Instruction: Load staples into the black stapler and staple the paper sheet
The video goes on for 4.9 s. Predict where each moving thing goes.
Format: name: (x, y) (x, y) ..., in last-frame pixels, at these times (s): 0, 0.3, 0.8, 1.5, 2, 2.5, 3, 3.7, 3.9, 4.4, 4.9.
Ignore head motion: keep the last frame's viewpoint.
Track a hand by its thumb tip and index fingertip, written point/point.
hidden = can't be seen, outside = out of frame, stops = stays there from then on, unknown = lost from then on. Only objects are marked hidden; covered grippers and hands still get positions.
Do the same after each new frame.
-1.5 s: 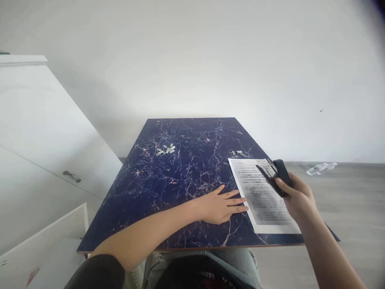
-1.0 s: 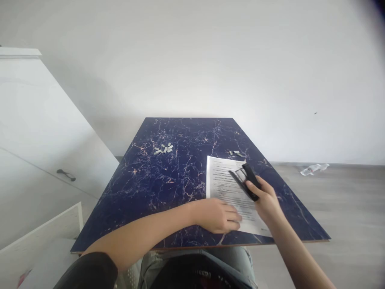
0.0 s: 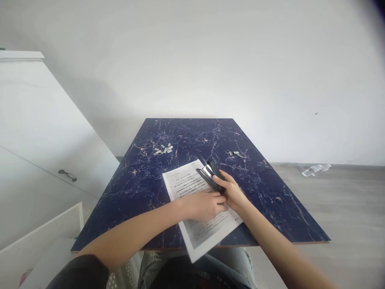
black stapler: (212, 176) (214, 177) (226, 175) (266, 185) (264, 190) (268, 191) stops
printed paper sheet: (199, 206) (192, 190) (184, 197) (170, 197) (173, 198) (173, 197) (196, 192) (197, 189) (196, 186) stops
left hand: (219, 211)/(223, 211) (217, 209)/(218, 205) (212, 216)/(213, 201) (203, 198)/(211, 189) (207, 200)/(213, 189) (185, 172)/(177, 178) (168, 159)/(159, 166) (198, 187)/(201, 172) (195, 182)/(198, 169) (196, 185)/(200, 178) (197, 184)/(203, 177)
right hand: (215, 176)/(213, 174) (217, 177)/(216, 177) (226, 178)/(227, 175) (264, 188)/(268, 181) (266, 193)/(270, 183) (214, 210)/(205, 200) (216, 191)/(213, 190) (217, 187)/(211, 180) (225, 180)/(223, 180) (232, 179)/(228, 179) (221, 185)/(219, 180)

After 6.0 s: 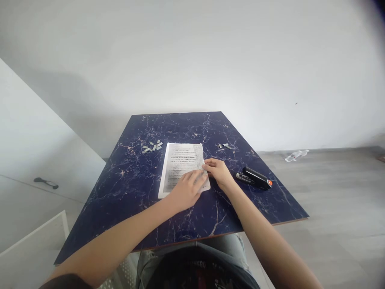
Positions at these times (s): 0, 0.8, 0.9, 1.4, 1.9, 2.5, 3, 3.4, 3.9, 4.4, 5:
black stapler: (254, 178) (247, 175) (247, 175) (224, 179) (224, 178) (222, 179) stops
left hand: (202, 191)/(209, 178) (196, 187)/(206, 187) (197, 188)/(206, 186) (199, 188)/(208, 184) (200, 186)/(206, 183) (200, 187)/(206, 184) (200, 188)/(205, 185) (201, 189)/(207, 187) (202, 190)/(207, 188) stops
right hand: (202, 165)/(203, 164) (243, 178)/(244, 164) (244, 176)/(244, 166) (220, 182)/(214, 172) (220, 179)/(213, 174) (219, 179)/(212, 174) (218, 179)/(212, 174) (218, 179)/(211, 174) (218, 180)/(211, 174) (217, 166)/(216, 169) (210, 168)/(211, 173)

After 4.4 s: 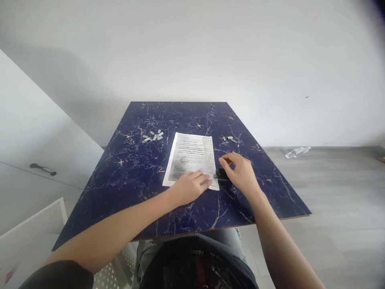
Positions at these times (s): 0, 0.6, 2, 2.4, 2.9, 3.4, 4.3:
black stapler: (224, 173) (223, 174) (229, 176) (233, 175) (235, 172) (234, 174) (238, 171)
printed paper sheet: (192, 161) (192, 161) (191, 161) (191, 159) (191, 159) (191, 160) (187, 190)
left hand: (205, 185)/(210, 182) (205, 185)/(210, 183) (203, 185)/(209, 183) (203, 183)/(208, 180) (210, 192)/(211, 182) (206, 185)/(208, 174) (200, 181)/(199, 171)
right hand: (222, 159)/(220, 162) (213, 161)/(214, 166) (225, 180)/(224, 172) (234, 178)/(234, 171) (237, 175)/(238, 168) (234, 178)/(235, 169) (238, 173)/(240, 168)

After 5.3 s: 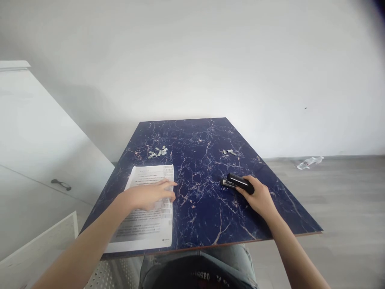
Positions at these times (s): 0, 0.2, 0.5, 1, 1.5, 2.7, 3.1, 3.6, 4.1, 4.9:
black stapler: (238, 184) (237, 183) (213, 170) (202, 167) (203, 168) (203, 167) (203, 167) (209, 160) (197, 168) (205, 167)
left hand: (152, 204)/(171, 206) (151, 205)/(171, 206) (176, 189)/(186, 184) (189, 175)/(193, 164) (195, 171)/(195, 168) (192, 171)/(193, 167) (191, 169)/(191, 164) (183, 157)/(191, 161) (181, 159)/(189, 160) (192, 166)/(198, 164)
right hand: (239, 187)/(241, 181) (237, 185)/(240, 180) (215, 173)/(216, 168) (204, 172)/(205, 167) (218, 157)/(214, 159) (212, 161)/(212, 165) (207, 173)/(208, 168) (212, 164)/(211, 159) (211, 173)/(200, 168) (207, 170)/(208, 167)

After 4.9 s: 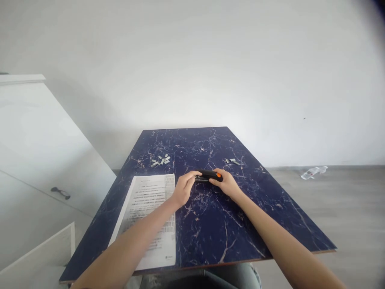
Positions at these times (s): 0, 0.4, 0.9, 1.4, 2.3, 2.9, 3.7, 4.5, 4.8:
left hand: (196, 175)/(201, 173) (202, 179)/(204, 179) (205, 183)/(203, 181) (200, 179)/(201, 178) (192, 173)/(192, 178) (184, 177)/(186, 173) (187, 179)/(188, 175) (193, 181)/(194, 177) (192, 181)/(193, 177)
right hand: (210, 179)/(212, 176) (209, 180)/(208, 169) (206, 187)/(203, 185) (234, 162)/(234, 165) (232, 161)/(231, 163) (216, 180)/(214, 173) (218, 177)/(214, 175) stops

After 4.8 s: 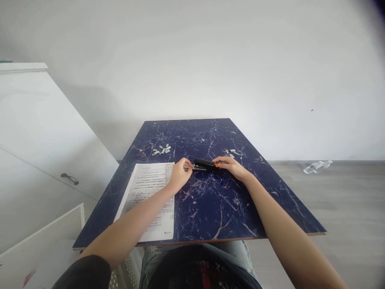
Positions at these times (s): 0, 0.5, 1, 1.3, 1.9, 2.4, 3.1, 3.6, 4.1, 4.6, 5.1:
black stapler: (205, 165) (206, 165) (205, 165) (205, 165) (206, 165) (205, 165) (222, 160) (272, 188) (268, 189) stops
left hand: (191, 169)/(192, 166) (188, 167)/(191, 165) (189, 167)/(192, 165) (191, 168)/(194, 165) (191, 170)/(194, 165) (190, 168)/(193, 166) (190, 174)/(194, 180) (191, 173)/(193, 180) (191, 173)/(194, 180) (192, 171)/(191, 178) (197, 171)/(183, 175)
right hand: (217, 165)/(212, 164) (209, 170)/(207, 159) (210, 165)/(209, 157) (216, 164)/(211, 160) (218, 166)/(211, 162) (214, 164)/(209, 162) (224, 165)/(225, 159) (268, 191)/(272, 184) (274, 188)/(278, 184) (195, 170)/(195, 172) (197, 170)/(204, 173)

